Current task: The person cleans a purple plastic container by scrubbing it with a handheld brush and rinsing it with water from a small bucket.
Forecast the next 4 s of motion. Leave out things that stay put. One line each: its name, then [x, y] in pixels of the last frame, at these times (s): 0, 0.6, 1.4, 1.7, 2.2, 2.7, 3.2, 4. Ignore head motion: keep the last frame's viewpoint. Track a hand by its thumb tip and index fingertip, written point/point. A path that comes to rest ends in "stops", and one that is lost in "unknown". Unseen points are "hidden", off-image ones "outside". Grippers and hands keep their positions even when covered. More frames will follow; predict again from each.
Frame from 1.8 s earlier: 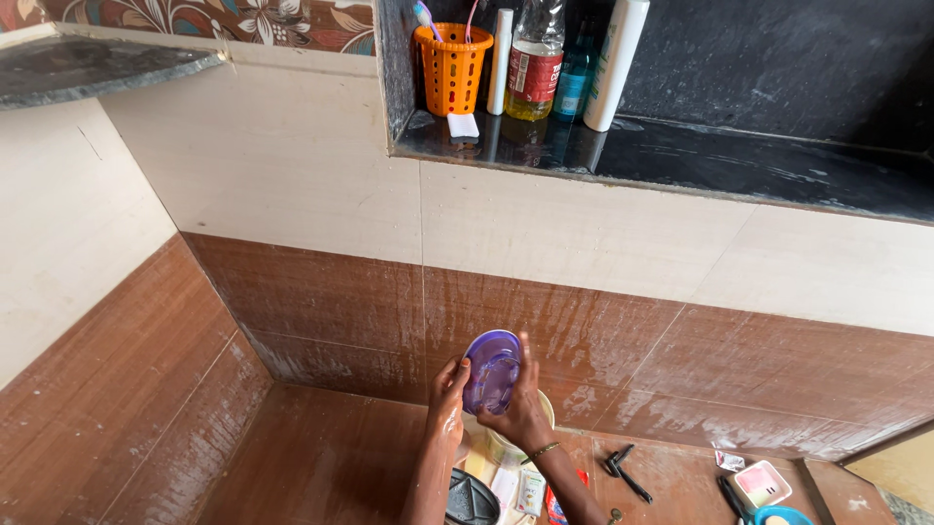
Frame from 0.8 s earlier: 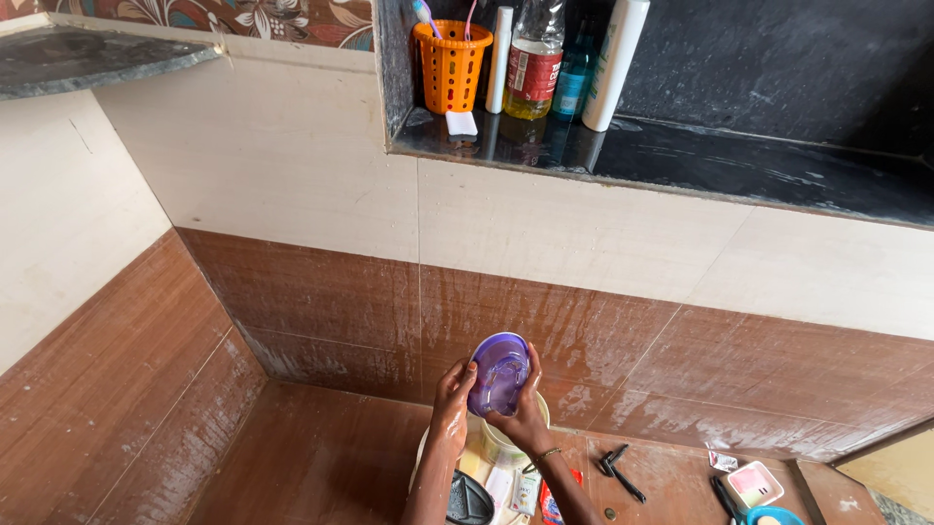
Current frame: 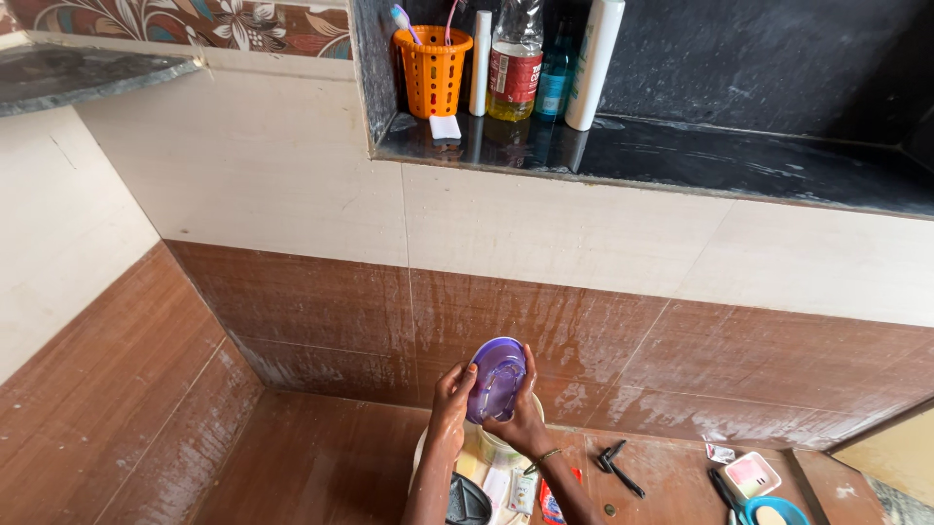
purple oval plastic container: [496, 379] [495, 381] [500, 406] [507, 406] [504, 404] [501, 400] [497, 406] [483, 431]
left hand: [475, 366]/[482, 369] [471, 363]/[479, 363] [481, 378]/[489, 391] [482, 376]/[491, 390] [475, 380]/[484, 389] [481, 369]/[485, 384] [486, 363]/[481, 380] [489, 382]/[479, 400]
right hand: [485, 419]/[531, 346] [488, 423]/[521, 356] [518, 374]/[517, 359] [525, 371]/[522, 361] [523, 372]/[512, 364] [517, 375]/[521, 358] [522, 379]/[518, 365] [510, 406]/[509, 387]

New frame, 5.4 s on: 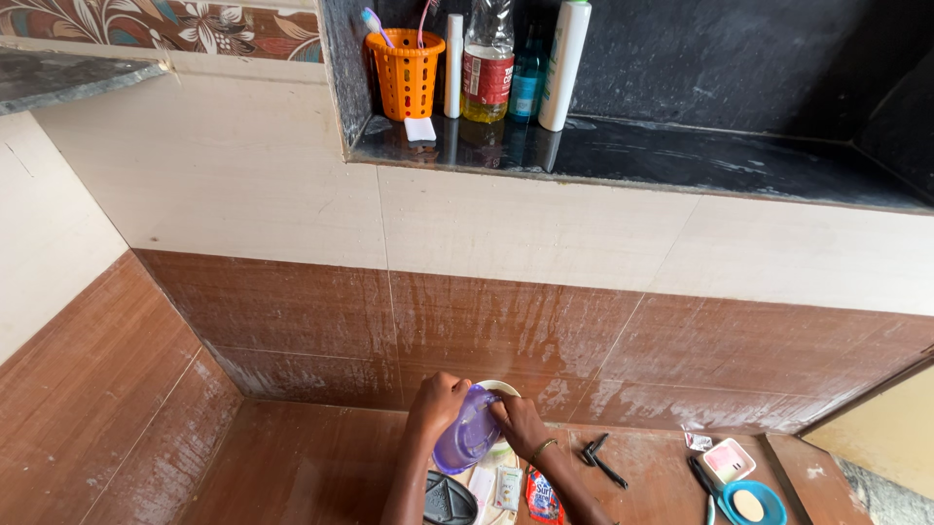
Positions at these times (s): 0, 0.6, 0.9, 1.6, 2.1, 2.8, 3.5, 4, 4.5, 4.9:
purple oval plastic container: [468, 430] [468, 408] [422, 419] [423, 414] [443, 398] [448, 385] [456, 383] [449, 360] [457, 374] [461, 379]
left hand: [468, 380]/[457, 400] [464, 365]/[457, 381] [412, 374]/[405, 391] [411, 376]/[412, 399] [429, 356]/[427, 374] [420, 363]/[435, 370] [442, 354]/[445, 371] [424, 355]/[437, 369] [416, 351]/[429, 376] [425, 350]/[437, 377]
right hand: [493, 401]/[490, 395] [488, 389]/[475, 374] [487, 427]/[495, 435] [438, 384]/[439, 374] [466, 359]/[449, 362] [476, 367]/[459, 357] [482, 376]/[473, 350] [468, 391]/[461, 378] [458, 411]/[468, 382] [453, 413]/[467, 389]

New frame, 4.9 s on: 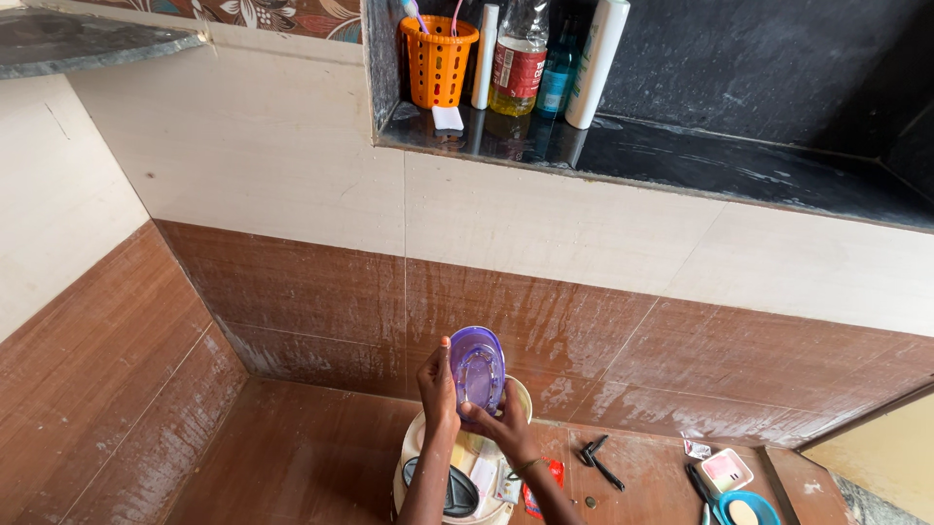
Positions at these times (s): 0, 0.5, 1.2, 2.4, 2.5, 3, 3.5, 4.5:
purple oval plastic container: [477, 372] [468, 380] [430, 397] [429, 402] [410, 401] [381, 385] [436, 367] [445, 363]
black scrub brush with pink bristles: [450, 490] [450, 490] [450, 490] [450, 490] [450, 490] [476, 480] [472, 401] [513, 399]
left hand: [443, 341]/[454, 368] [437, 348]/[453, 364] [418, 369]/[424, 378] [431, 385]/[424, 403] [412, 383]/[411, 386] [351, 369]/[361, 367] [414, 345]/[425, 352] [428, 350]/[435, 357]
right hand: [468, 405]/[482, 382] [473, 400]/[477, 384] [469, 398]/[468, 407] [430, 402]/[431, 405] [424, 461]/[426, 454] [466, 513]/[468, 456] [459, 427]/[471, 381] [506, 403]/[517, 379]

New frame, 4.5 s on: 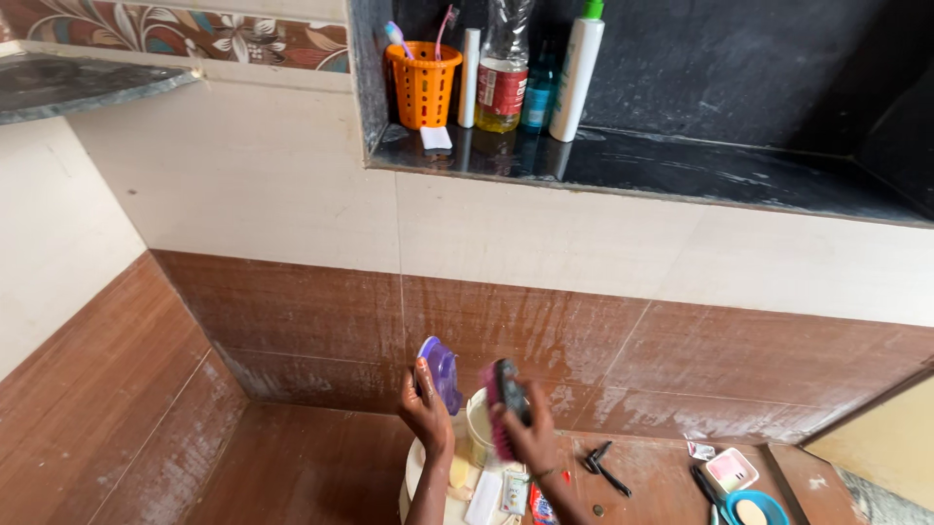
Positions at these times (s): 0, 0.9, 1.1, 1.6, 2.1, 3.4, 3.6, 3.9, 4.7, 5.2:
purple oval plastic container: [439, 375] [438, 374] [444, 378] [447, 370] [457, 386] [468, 417] [452, 402] [459, 400] [487, 370] [445, 363]
black scrub brush with pink bristles: [506, 405] [474, 418] [479, 408] [524, 401] [487, 411] [501, 394] [498, 427] [487, 432] [520, 350] [495, 429]
left hand: [422, 362]/[429, 369] [414, 363]/[425, 363] [420, 363]/[433, 378] [428, 361]/[438, 367] [419, 362]/[443, 373] [435, 365]/[461, 376] [425, 355]/[449, 367] [442, 362]/[453, 379] [474, 368]/[482, 372] [418, 352]/[430, 362]
right hand: [501, 411]/[511, 387] [462, 452]/[470, 413] [463, 440]/[485, 396] [530, 387]/[526, 377] [476, 438]/[477, 398] [487, 420]/[496, 385] [484, 463]/[485, 413] [478, 466]/[477, 423] [503, 370]/[516, 334] [508, 465]/[493, 426]

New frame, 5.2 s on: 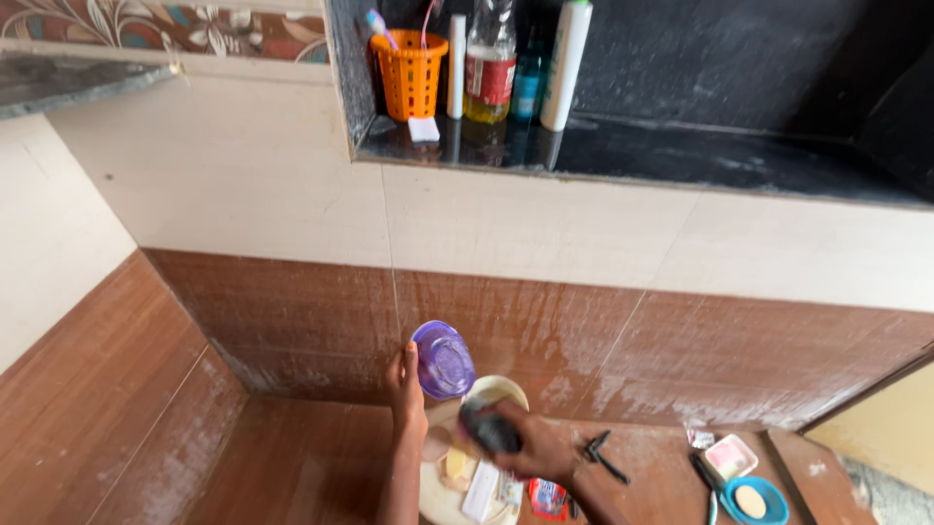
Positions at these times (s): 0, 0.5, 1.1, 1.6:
purple oval plastic container: [441, 360] [433, 379] [440, 387] [455, 364]
black scrub brush with pink bristles: [489, 427] [478, 487] [480, 400] [476, 399]
left hand: [413, 350]/[426, 359] [390, 369]/[400, 361] [424, 369]/[427, 368] [447, 366]/[455, 372]
right hand: [504, 461]/[489, 422] [467, 506]/[463, 465] [456, 425]/[481, 378] [470, 423]/[466, 382]

